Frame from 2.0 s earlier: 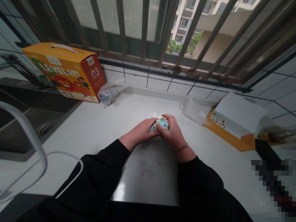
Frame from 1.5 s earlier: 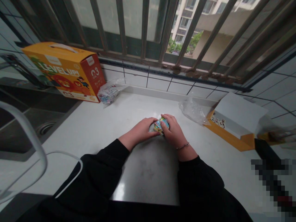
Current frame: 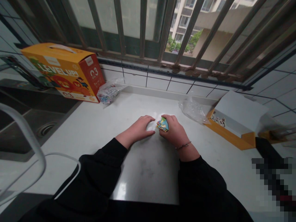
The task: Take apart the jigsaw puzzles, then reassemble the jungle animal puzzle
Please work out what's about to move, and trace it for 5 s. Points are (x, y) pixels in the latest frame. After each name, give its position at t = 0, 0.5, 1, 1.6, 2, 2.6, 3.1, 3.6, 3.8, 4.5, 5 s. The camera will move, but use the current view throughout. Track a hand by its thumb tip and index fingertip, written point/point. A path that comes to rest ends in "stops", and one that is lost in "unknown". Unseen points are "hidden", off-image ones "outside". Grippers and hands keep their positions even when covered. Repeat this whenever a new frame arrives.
stack of jigsaw pieces: (163, 125) (157, 128) (159, 127) (158, 127) (178, 122) (192, 151) (173, 133) (149, 124) (150, 122) (140, 116) (140, 115)
left hand: (154, 132)/(156, 122) (158, 139)/(157, 119) (150, 115)/(152, 117) (153, 114)/(156, 120) (158, 126)/(156, 122) (159, 132)/(159, 127) (157, 118)/(157, 122) (154, 119)/(154, 119) (154, 119)/(153, 118) (148, 117)/(144, 112) (147, 115)/(144, 109)
right hand: (161, 130)/(161, 117) (155, 134)/(155, 121) (158, 132)/(156, 120) (154, 131)/(154, 118) (173, 125)/(176, 114) (190, 155)/(188, 143) (171, 140)/(170, 126) (143, 133)/(148, 115) (146, 129)/(150, 113) (160, 127)/(165, 117) (167, 130)/(172, 119)

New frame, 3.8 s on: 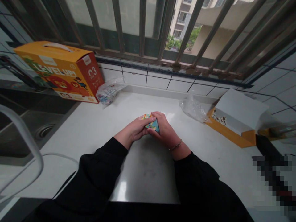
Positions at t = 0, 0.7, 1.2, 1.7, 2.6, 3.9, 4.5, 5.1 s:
stack of jigsaw pieces: (151, 122) (141, 116) stops
green jigsaw piece with cream edge: hidden hidden hidden hidden (199, 133) (192, 125) stops
light blue jigsaw piece: hidden hidden hidden hidden (212, 140) (203, 131) stops
left hand: (155, 119)/(154, 118) (149, 117)/(145, 112) (148, 115)/(144, 109) stops
right hand: (148, 129)/(151, 113) (161, 126)/(165, 116) (168, 130)/(172, 118) (177, 129)/(187, 121) (196, 143)/(205, 138) (157, 132)/(159, 120) (160, 122)/(162, 116) (155, 124)/(158, 115)

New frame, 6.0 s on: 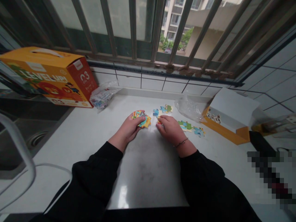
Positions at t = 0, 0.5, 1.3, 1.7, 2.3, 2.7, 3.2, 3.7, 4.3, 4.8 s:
stack of jigsaw pieces: (141, 119) (140, 118) (140, 119) (136, 116) (138, 117) (138, 117) (148, 123) (152, 134) (146, 140) (148, 144)
gray, teal and yellow jigsaw piece: hidden hidden hidden hidden hidden hidden hidden hidden (175, 142) (207, 154)
left hand: (146, 118)/(144, 112) (145, 117)/(143, 111) (145, 118)/(143, 112) (142, 115)/(137, 109) (144, 116)/(140, 110) (144, 117)/(140, 110) (152, 120)/(152, 117) unknown
right hand: (157, 125)/(158, 121) (159, 119)/(164, 112) (164, 118)/(170, 113) (166, 119)/(173, 113) (171, 126)/(176, 125) (163, 129)/(169, 120) (154, 131)/(155, 117) (158, 143)/(156, 132) (156, 156)/(153, 140) (176, 154)/(184, 140)

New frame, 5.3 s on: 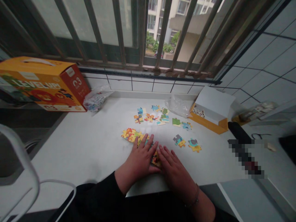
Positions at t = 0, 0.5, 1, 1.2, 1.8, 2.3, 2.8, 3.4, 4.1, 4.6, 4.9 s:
green and teal jigsaw piece: hidden hidden hidden hidden hidden (108, 160) (108, 165) (108, 172) (102, 159) (98, 150) (98, 149)
left hand: (161, 169)/(158, 143) (135, 170)/(134, 148) (105, 146)/(97, 134) (109, 144)/(101, 133) (143, 184)/(150, 163) (111, 168)/(112, 149) (122, 150)/(122, 136) (111, 169)/(108, 151) (135, 155)/(136, 140) (121, 158)/(121, 143) (121, 147)/(118, 133)
right hand: (164, 166)/(157, 151) (157, 153)/(159, 139) (134, 173)/(131, 154) (143, 174)/(138, 157) (146, 154)/(140, 142) (130, 179)/(129, 156) (131, 158)/(130, 142) (129, 180)/(126, 160) (140, 177)/(140, 157) (123, 166)/(127, 146) (145, 162)/(152, 146)

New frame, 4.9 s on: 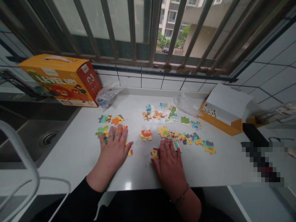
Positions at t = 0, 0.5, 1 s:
left hand: (130, 141)/(127, 128) (176, 158)/(174, 141) (166, 156)/(167, 141)
right hand: (153, 158)/(160, 142) (181, 168)/(183, 153) (183, 147)/(188, 136)

